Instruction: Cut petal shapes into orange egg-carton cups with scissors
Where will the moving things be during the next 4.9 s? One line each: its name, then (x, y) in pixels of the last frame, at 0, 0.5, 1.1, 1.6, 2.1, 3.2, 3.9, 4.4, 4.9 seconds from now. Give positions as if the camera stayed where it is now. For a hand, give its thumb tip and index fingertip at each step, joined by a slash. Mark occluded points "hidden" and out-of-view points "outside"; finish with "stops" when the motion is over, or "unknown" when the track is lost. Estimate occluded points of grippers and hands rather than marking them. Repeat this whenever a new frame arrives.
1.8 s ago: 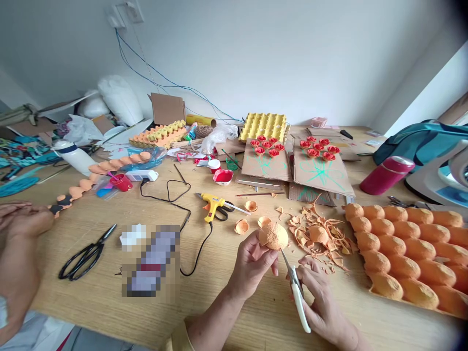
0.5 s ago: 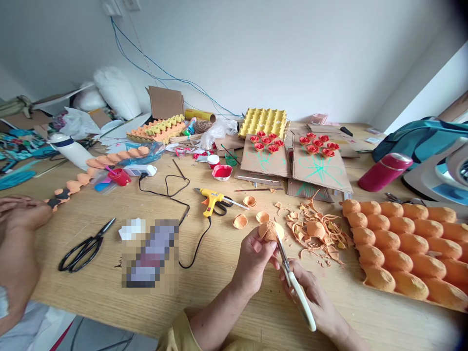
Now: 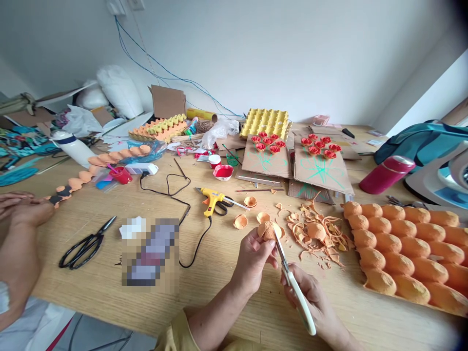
left hand: (278, 240)/(275, 240) (283, 242)/(275, 242) (277, 238)/(272, 239) (262, 235)/(264, 228) (265, 232)/(266, 233) (272, 236)/(273, 237) stops

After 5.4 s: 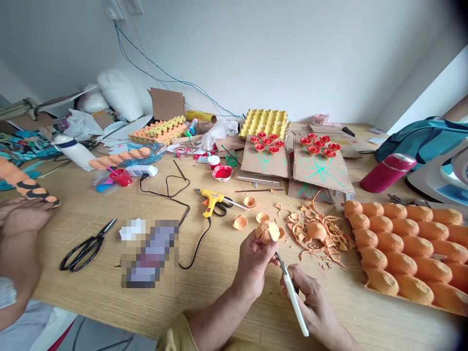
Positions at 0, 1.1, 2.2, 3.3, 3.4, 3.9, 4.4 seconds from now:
white-handled scissors: (287, 280) (310, 262) (301, 250) (289, 258) (280, 268) (329, 290) (326, 253)
orange egg-carton cup: (268, 232) (226, 240) (253, 248) (241, 238) (238, 238) (245, 244) hidden
left hand: (281, 241)/(274, 241) (228, 239)/(227, 228) (253, 255)/(256, 235) (249, 235)/(244, 234) (246, 233)/(243, 235) (253, 242)/(249, 237) (275, 246)/(273, 235)
right hand: (283, 285)/(289, 298) (305, 277)/(301, 278) (296, 260)/(303, 268) (289, 269)/(297, 277) (282, 280)/(291, 286) (324, 297)/(338, 308) (325, 261)/(333, 266)

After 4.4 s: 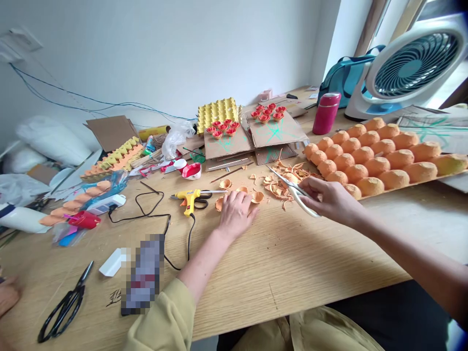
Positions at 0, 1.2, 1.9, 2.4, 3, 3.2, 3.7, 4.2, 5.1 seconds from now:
white-handled scissors: (295, 190) (285, 172) (286, 185) (282, 189) (287, 173) (301, 164) (305, 163) (282, 192) (277, 201)
orange egg-carton cup: (257, 197) (273, 204) (267, 201) (269, 200) (272, 200) (274, 201) (274, 202) (265, 198) (253, 197)
rough orange egg-carton dome: (290, 179) (290, 179) (290, 179) (290, 179) (291, 176) (291, 174) (299, 176) (301, 173) (301, 173)
left hand: (259, 210)/(254, 202) (273, 203)/(269, 208) (267, 200)/(263, 204) (267, 202)/(266, 205) (271, 209)/(275, 211) (272, 210)/(276, 211) (273, 210)/(275, 211) (266, 198)/(264, 202) (264, 196)/(261, 197)
right hand: (296, 196)/(304, 198) (289, 182)/(291, 175) (287, 196)/(291, 197) (287, 195)/(291, 195) (292, 184)/(294, 180) (296, 179)/(302, 172) (303, 177)/(309, 172) (286, 203)/(290, 199) (282, 210)/(284, 204)

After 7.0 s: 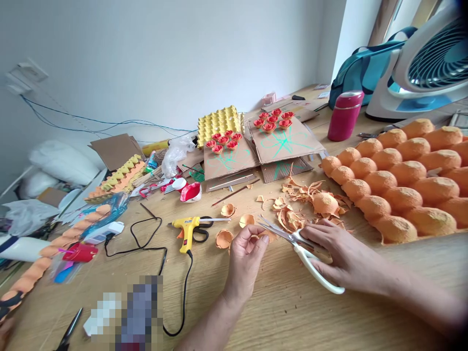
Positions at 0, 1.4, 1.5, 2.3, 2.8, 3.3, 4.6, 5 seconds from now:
white-handled scissors: (295, 241) (296, 246) (296, 247) (296, 249) (296, 250) (295, 250) (308, 223) (304, 227)
orange egg-carton cup: (263, 235) (267, 243) (266, 243) (258, 247) (256, 243) (255, 238) (287, 244) (279, 238)
left hand: (269, 234)/(267, 237) (279, 243)/(278, 241) (279, 243)/(279, 242) (277, 247)/(275, 249) (275, 246)/(265, 241) (272, 244)/(256, 230) (300, 261)/(285, 228) (290, 249)/(274, 225)
right hand: (300, 256)/(307, 255) (303, 269)/(310, 261) (304, 270)/(312, 263) (303, 270)/(309, 262) (304, 273)/(311, 267) (300, 267)/(314, 270) (297, 253)/(302, 243) (296, 255)/(304, 250)

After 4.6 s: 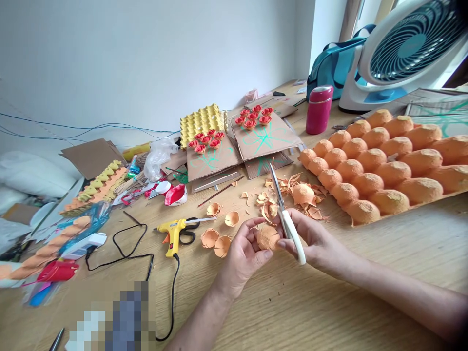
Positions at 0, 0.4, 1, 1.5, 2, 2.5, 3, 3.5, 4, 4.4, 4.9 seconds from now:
white-handled scissors: (284, 214) (281, 218) (275, 232) (274, 241) stops
orange egg-carton cup: (266, 237) (259, 231) (240, 224) (238, 225) (245, 231) (245, 233) (247, 234) (246, 234) (243, 232) (240, 229) (240, 228)
left hand: (277, 252)/(265, 221) (269, 241)/(255, 220) (248, 232)/(238, 214) (245, 230)/(236, 215) (256, 235)/(244, 223) (258, 237)/(246, 226) (260, 238)/(246, 227) (259, 240)/(244, 223) (255, 238)/(239, 221) (248, 236)/(234, 218) (246, 235)/(235, 215)
right hand: (274, 244)/(280, 234) (274, 246)/(282, 240) (282, 246)/(279, 261) (273, 259)/(279, 258) (274, 264)/(278, 260) (277, 271)/(277, 261) (279, 270)/(282, 263) (281, 267)/(283, 265) (279, 263)/(283, 266) (281, 262)/(288, 266) (277, 259)/(290, 267)

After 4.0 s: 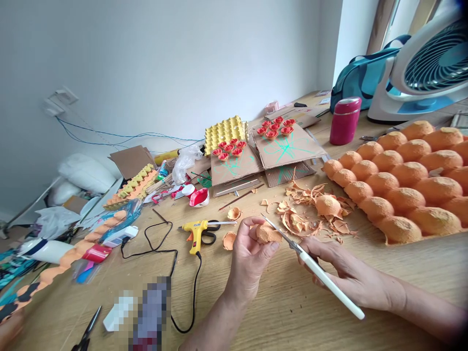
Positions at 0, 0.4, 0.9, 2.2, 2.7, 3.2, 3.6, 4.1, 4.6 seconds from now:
white-handled scissors: (300, 253) (300, 252) (300, 251) (302, 242) (304, 231) (296, 237) (295, 237) (295, 239) (295, 243)
orange egg-carton cup: (268, 235) (265, 232) (265, 231) (275, 236) (277, 236) (259, 234) (260, 234) (263, 236) (266, 240)
left hand: (281, 242)/(264, 224) (274, 239)/(259, 221) (271, 238)/(260, 219) (271, 237)/(272, 220) (278, 236)/(274, 230) (271, 233)/(270, 232) (273, 233)/(271, 231) (279, 236)/(276, 234) (282, 241)/(282, 238)
right hand: (304, 270)/(307, 275) (305, 270)/(312, 276) (301, 267)/(315, 277) (310, 242)/(310, 271) (305, 246)/(313, 260) (302, 255)/(311, 253) (301, 256)/(309, 251) (301, 260)/(306, 250) (303, 265)/(302, 249)

